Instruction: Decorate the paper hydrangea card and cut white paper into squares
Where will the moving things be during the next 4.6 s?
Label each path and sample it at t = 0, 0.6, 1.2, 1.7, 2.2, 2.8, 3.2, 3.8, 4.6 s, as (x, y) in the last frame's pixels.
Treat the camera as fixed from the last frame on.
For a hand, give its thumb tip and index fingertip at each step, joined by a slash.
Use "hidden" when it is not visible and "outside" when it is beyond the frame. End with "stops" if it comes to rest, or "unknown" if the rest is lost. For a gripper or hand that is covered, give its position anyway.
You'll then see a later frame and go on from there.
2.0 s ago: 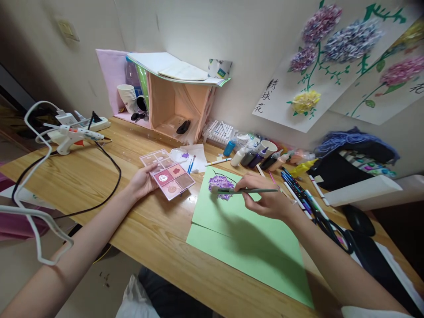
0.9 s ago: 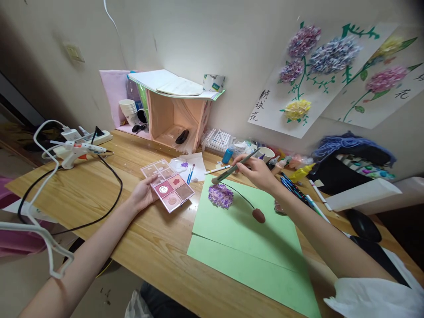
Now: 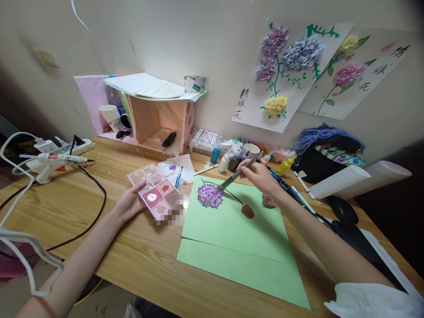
green-handled makeup brush: (238, 172) (246, 184) (234, 181) (205, 194) (188, 192) (220, 172) (228, 183) (229, 176) (216, 165)
right hand: (241, 166)/(238, 170) (252, 180)/(246, 182) (236, 182)/(228, 182) (211, 197)/(201, 193) (192, 194)/(182, 190) (223, 175)/(216, 173) (231, 184)/(225, 184) (228, 178)/(223, 179) (220, 162)/(216, 165)

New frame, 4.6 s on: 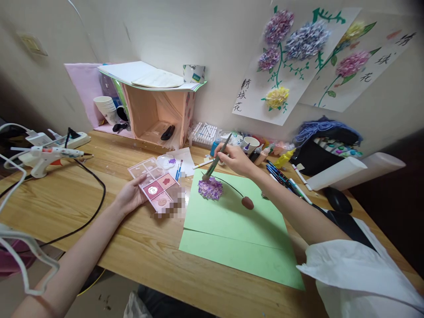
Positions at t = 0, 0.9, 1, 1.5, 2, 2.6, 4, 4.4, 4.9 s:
green-handled makeup brush: (217, 157) (221, 161) (223, 164) (224, 174) (242, 182) (249, 183) (205, 178) (204, 181) (238, 165)
right hand: (221, 154)/(217, 157) (224, 157)/(221, 161) (224, 158)/(221, 163) (228, 169)/(224, 174) (245, 183)/(238, 186) (252, 182)/(246, 185) (209, 180)/(199, 180) (208, 183)/(199, 185) (238, 165)/(232, 168)

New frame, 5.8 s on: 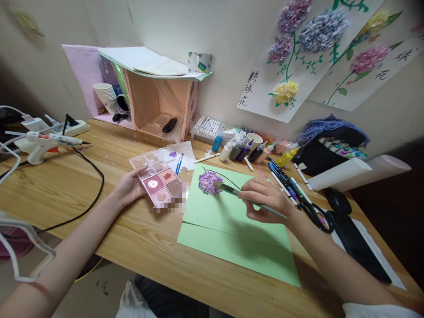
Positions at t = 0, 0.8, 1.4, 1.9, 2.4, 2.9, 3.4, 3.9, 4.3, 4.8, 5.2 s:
green-handled makeup brush: (248, 200) (240, 175) (196, 169) (254, 189) (260, 196) (253, 200) (266, 190) (252, 189) (252, 193) (245, 190) (242, 183)
left hand: (149, 168)/(159, 164) (153, 177)/(162, 167) (154, 180)/(166, 170) (153, 176)/(161, 169) stops
right hand: (245, 202)/(237, 203) (244, 177)/(236, 173) (198, 170)/(191, 170) (253, 190)/(247, 191) (256, 200)/(248, 201) (256, 201)/(247, 203) (261, 193)/(255, 193) (253, 190)/(248, 191) (251, 193)/(247, 194) (245, 189)/(241, 191) (243, 181)/(240, 185)

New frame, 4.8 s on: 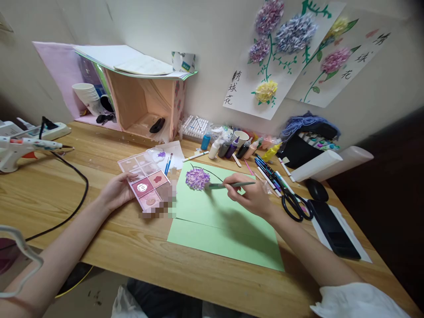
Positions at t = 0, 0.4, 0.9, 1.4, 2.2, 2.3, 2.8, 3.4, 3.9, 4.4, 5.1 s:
pink blush palette with clear lid: (146, 183) (147, 183) (147, 183) (147, 184) (148, 185) (148, 185) (147, 184) (147, 184) (164, 160) (164, 163) (161, 163)
green-handled makeup brush: (230, 185) (227, 179) (230, 176) (245, 167) (183, 182) (183, 182) (212, 161) (218, 178) (231, 148) (217, 153) (219, 152)
left hand: (139, 177)/(149, 170) (139, 178)/(148, 170) (140, 178)/(149, 170) (140, 178)/(150, 169) (141, 179)/(151, 171) (141, 179)/(151, 170) (141, 178)/(152, 170) (140, 178)/(151, 171) (157, 158)/(165, 151) (156, 159)/(162, 156) (154, 158)/(160, 154)
right hand: (229, 185)/(226, 187) (228, 178)/(226, 181) (228, 175)/(226, 178) (241, 168)/(235, 167) (186, 186)/(176, 187) (187, 187)/(176, 188) (210, 161)/(205, 165) (221, 182)/(211, 183) (237, 145)/(233, 146) (219, 149)/(215, 152) (221, 149)/(217, 148)

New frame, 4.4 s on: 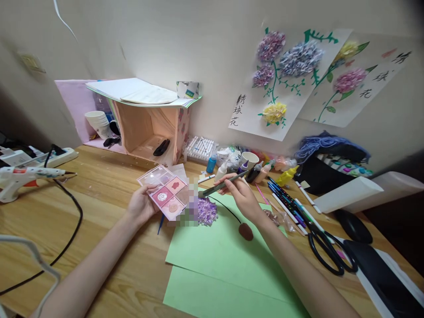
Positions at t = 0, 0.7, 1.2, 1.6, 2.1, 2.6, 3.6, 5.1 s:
pink blush palette with clear lid: (166, 192) (163, 191) (163, 190) (163, 191) (164, 192) (164, 191) (177, 201) (180, 207)
green-handled makeup brush: (225, 183) (227, 182) (228, 181) (225, 185) (234, 180) (238, 179) (222, 193) (232, 205)
left hand: (158, 187)/(164, 183) (155, 186)/(163, 181) (155, 187)/(164, 180) (156, 186)/(165, 180) (157, 187)/(166, 181) (156, 187)/(164, 181) (171, 197)/(182, 189) (174, 201)/(187, 194)
right hand: (228, 180)/(223, 181) (230, 179)/(225, 177) (231, 178)/(226, 179) (233, 176)/(228, 178) (237, 174)/(232, 176) (241, 171)/(237, 175) (229, 194)/(218, 193) (232, 208)/(222, 211)

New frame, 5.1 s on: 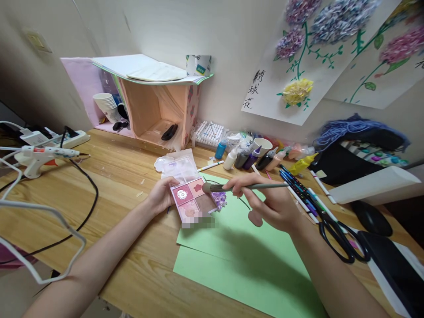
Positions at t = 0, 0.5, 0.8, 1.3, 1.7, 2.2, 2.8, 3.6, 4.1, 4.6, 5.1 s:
pink blush palette with clear lid: (187, 189) (189, 190) (183, 183) (176, 177) (171, 175) (169, 171) (170, 173) stops
green-handled makeup brush: (244, 187) (242, 191) (262, 167) (248, 175) (257, 183) (241, 200) (282, 232) (262, 220) (268, 216) (260, 206) (251, 189)
left hand: (182, 183)/(195, 178) (183, 184)/(196, 179) (176, 177)/(186, 171) (170, 173)/(178, 167) (164, 170)/(172, 163) (162, 169)/(170, 162) (164, 170)/(172, 163) stops
right hand: (243, 190)/(233, 192) (243, 194)/(232, 195) (260, 165)/(255, 170) (255, 173)/(248, 175) (258, 182)/(249, 185) (245, 208)/(238, 213) (276, 235)/(273, 237) (260, 226)/(256, 226) (267, 222)/(263, 222) (267, 210)/(258, 211) (253, 192)/(245, 194)

